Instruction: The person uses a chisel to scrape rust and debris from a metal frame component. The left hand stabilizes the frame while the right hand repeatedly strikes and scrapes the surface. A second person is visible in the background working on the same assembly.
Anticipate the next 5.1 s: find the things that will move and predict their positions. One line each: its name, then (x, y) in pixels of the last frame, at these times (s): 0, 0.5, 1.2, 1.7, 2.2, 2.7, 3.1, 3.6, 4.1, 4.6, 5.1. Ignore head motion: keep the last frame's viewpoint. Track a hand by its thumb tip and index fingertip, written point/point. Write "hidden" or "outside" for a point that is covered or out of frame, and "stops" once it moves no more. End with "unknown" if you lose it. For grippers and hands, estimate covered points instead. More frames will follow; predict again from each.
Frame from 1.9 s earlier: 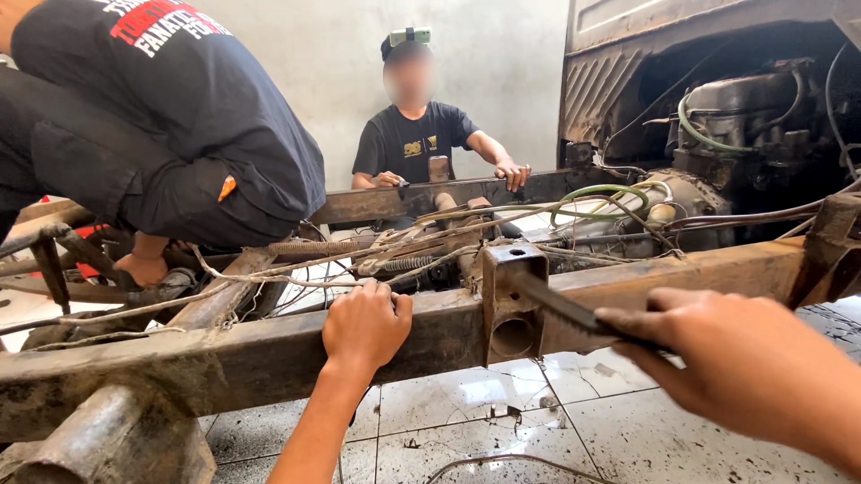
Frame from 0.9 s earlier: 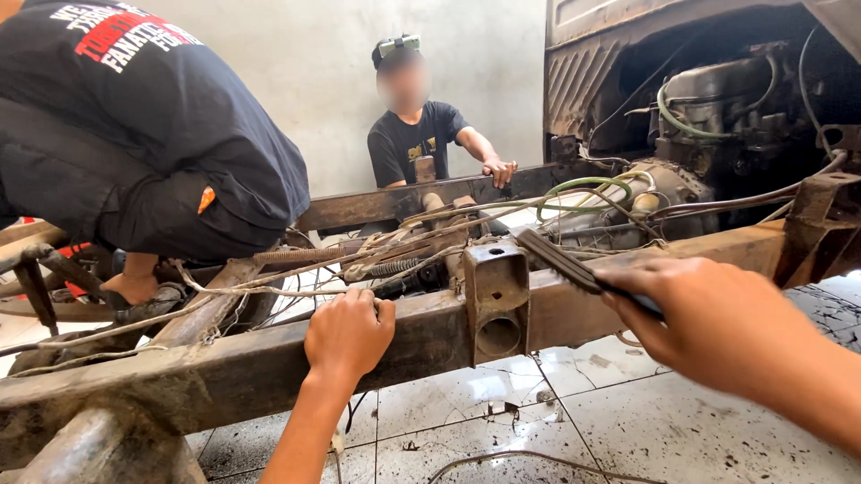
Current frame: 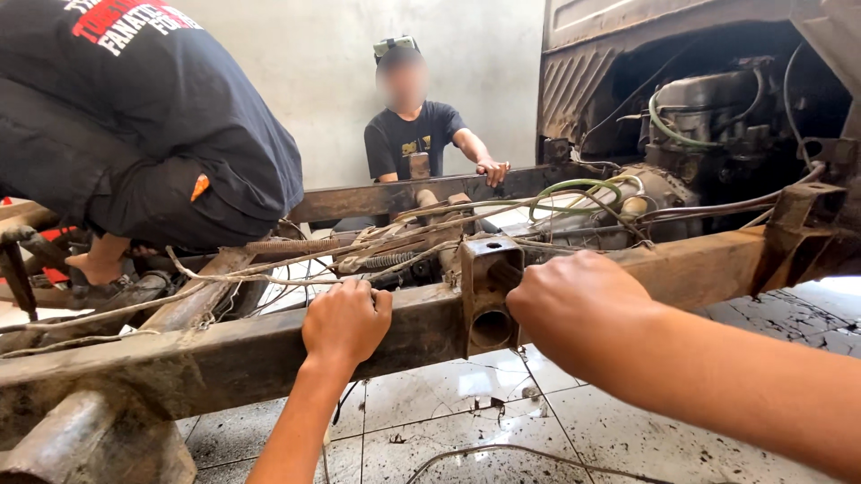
black wire brush: (506, 276) (489, 288) (526, 275) (516, 310) (505, 309) (517, 276) (509, 286) (530, 303) (510, 367) (466, 381) (417, 367)
left hand: (379, 291)/(364, 303) (379, 291)/(362, 299) (378, 289)/(360, 300) (380, 291)/(361, 301) (377, 286)/(360, 293) (381, 287)/(365, 293) (381, 289)/(365, 296) (381, 287)/(365, 295) (379, 289)/(365, 299) (357, 286)/(348, 290) (344, 287)/(335, 300)
right hand: (562, 310)/(576, 326) (557, 317)/(560, 326) (581, 279)/(582, 291) (529, 331)/(532, 337) (556, 331)/(540, 311) (563, 309)/(584, 325) (576, 319)/(568, 323) (557, 331)/(537, 302) (553, 408)/(511, 360) (472, 419)/(474, 373) (442, 407)/(432, 356)

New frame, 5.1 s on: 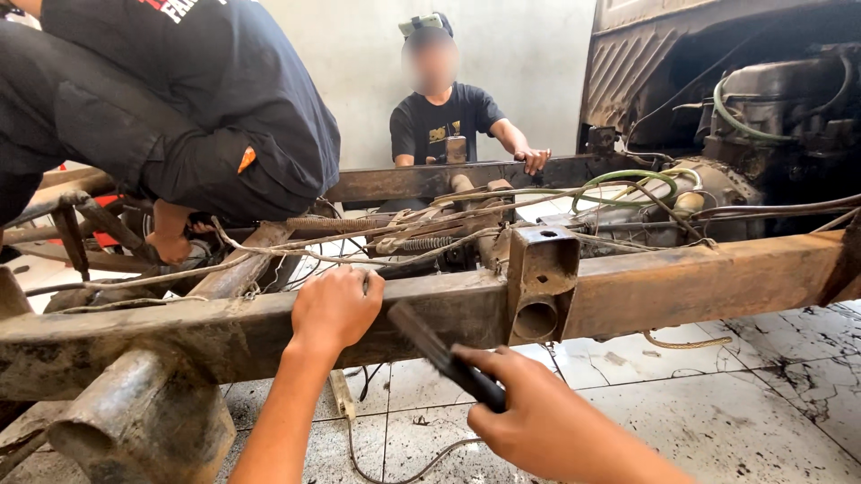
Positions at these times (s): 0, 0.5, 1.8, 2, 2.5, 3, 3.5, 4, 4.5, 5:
black wire brush: (447, 360) (455, 286) (477, 264) (466, 272) (462, 250) (485, 264) (472, 245) (463, 251) (502, 297) (546, 349)
left hand: (372, 273)/(363, 286) (378, 274)/(365, 286) (374, 275)/(362, 284) (373, 275)/(361, 285) (373, 275)/(360, 286) (375, 276)/(361, 281) (378, 271)/(360, 280) (371, 269)/(357, 280) (367, 269)/(354, 280) (424, 269)/(417, 252)
right hand: (472, 404)/(462, 350) (510, 307)/(501, 298) (510, 292)/(517, 300) (508, 307)/(515, 308) (484, 297)/(496, 299) (512, 294)/(520, 304) (495, 287)/(500, 290) (484, 295)/(490, 297) (491, 274)/(496, 279) (561, 371)/(558, 362)

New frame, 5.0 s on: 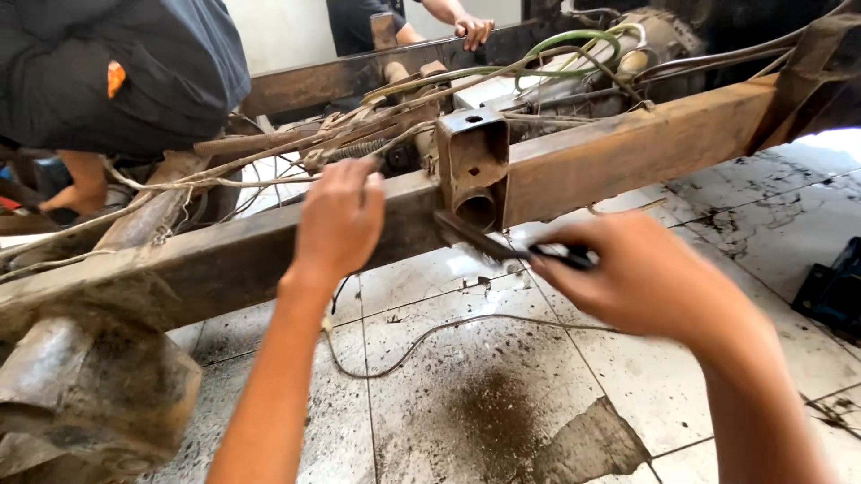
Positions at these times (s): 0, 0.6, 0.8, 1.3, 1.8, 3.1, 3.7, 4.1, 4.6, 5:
black wire brush: (511, 250) (604, 354) (595, 362) (543, 251) (518, 239) (511, 225) (626, 106) (630, 100) (619, 134) (620, 157)
left hand: (375, 178)/(368, 160) (486, 257)/(464, 210) (496, 255)/(475, 218) (458, 186)/(452, 184) (472, 139)/(454, 92) (403, 166)/(377, 178) (399, 173)/(377, 179) stops
right hand: (526, 271)/(525, 262) (629, 367)/(627, 362) (616, 371)/(618, 370) (571, 298)/(577, 287) (520, 256)/(519, 227) (548, 254)/(515, 223) (650, 140)/(645, 132) (673, 122)/(684, 129) (640, 158)/(656, 170) (676, 176)/(672, 172)

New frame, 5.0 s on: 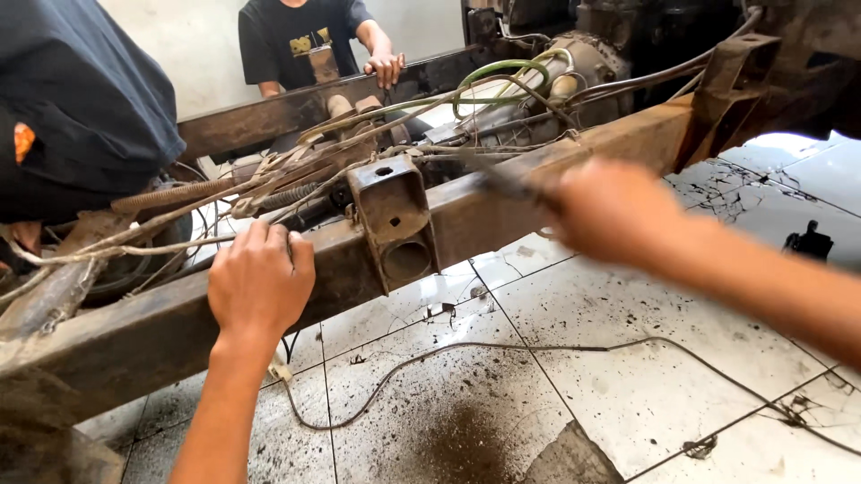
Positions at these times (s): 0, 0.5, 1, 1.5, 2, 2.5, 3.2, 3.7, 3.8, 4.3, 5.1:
black wire brush: (522, 188) (547, 205) (505, 266) (444, 357) hidden hidden hidden hidden hidden hidden hidden
flat scraper chisel with dark handle: hidden hidden hidden hidden hidden (397, 473) (412, 358) (432, 333) (430, 326) (434, 319) (441, 316)
left hand: (293, 234)/(278, 239) (289, 236)/(275, 239) (288, 235)/(277, 238) (253, 221)/(254, 224) (249, 234)/(246, 244) (252, 232)/(248, 239) (260, 229)/(256, 238) stops
right hand: (573, 204)/(571, 199) (576, 219)/(577, 201) (532, 257)/(537, 252) (477, 384)/(468, 360) unknown

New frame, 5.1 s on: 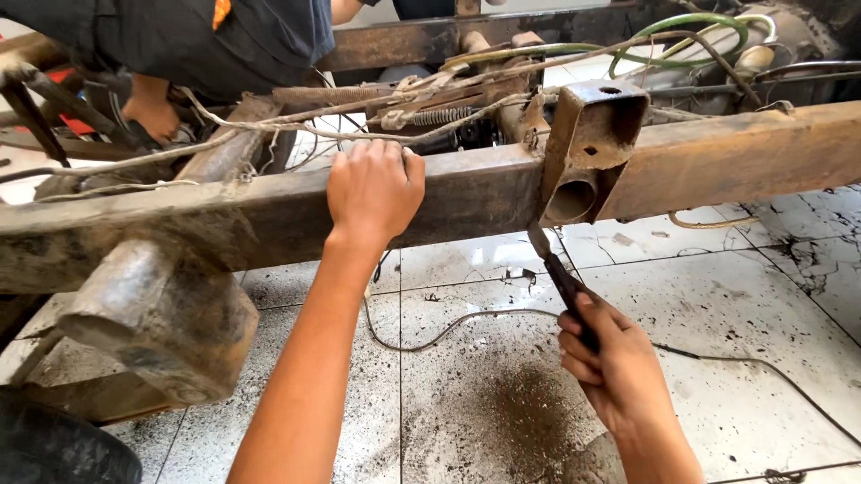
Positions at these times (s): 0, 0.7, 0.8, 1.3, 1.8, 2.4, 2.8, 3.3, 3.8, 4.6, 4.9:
flat scraper chisel with dark handle: (560, 277) (539, 273) (535, 272) (535, 276) (585, 300) (599, 260) (604, 231) (602, 245) (594, 235) (587, 227) (566, 232)
left hand: (408, 151)/(392, 160) (407, 148)/(394, 157) (426, 154)/(412, 152) (504, 214)/(487, 142) (518, 216)/(486, 139) (523, 222)/(484, 142) (524, 221)/(488, 140) (524, 223)/(486, 142) stops
right hand: (579, 302)/(565, 305) (545, 307)/(533, 293) (544, 300)/(533, 286) (548, 301)/(531, 296) (606, 322)/(579, 333) (615, 292)/(604, 265) (617, 262)/(619, 230) (628, 272)/(614, 246) (600, 263)/(608, 233) (589, 253)/(599, 231) (555, 271)/(578, 241)

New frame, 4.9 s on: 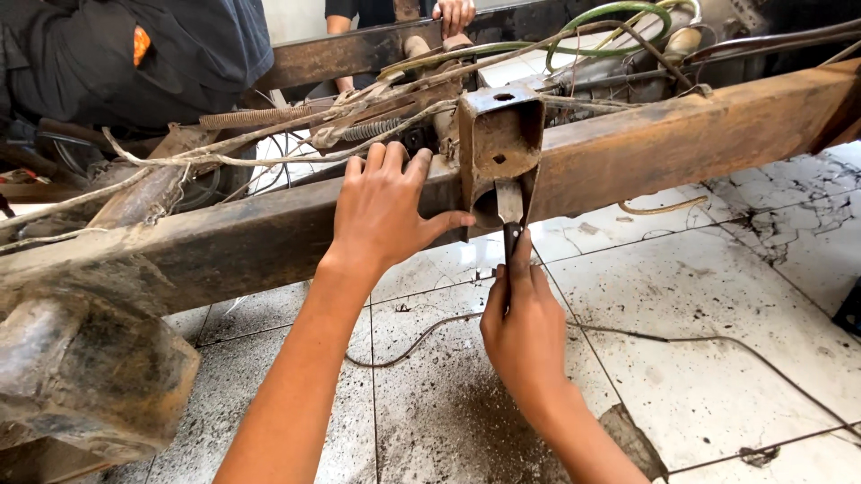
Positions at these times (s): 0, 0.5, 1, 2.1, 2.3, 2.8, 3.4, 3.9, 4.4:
flat scraper chisel with dark handle: (513, 235) (511, 254) (517, 231) (495, 247) (508, 238) (498, 244) (536, 263) (528, 235) (534, 237)
right hand: (505, 276)/(525, 244) (527, 282)/(536, 279) (527, 272)/(522, 219) (488, 273)/(505, 228) (501, 265)/(515, 228) (494, 273)/(514, 231) (539, 288)/(524, 278) (527, 252)/(518, 251) (535, 257)/(525, 247)

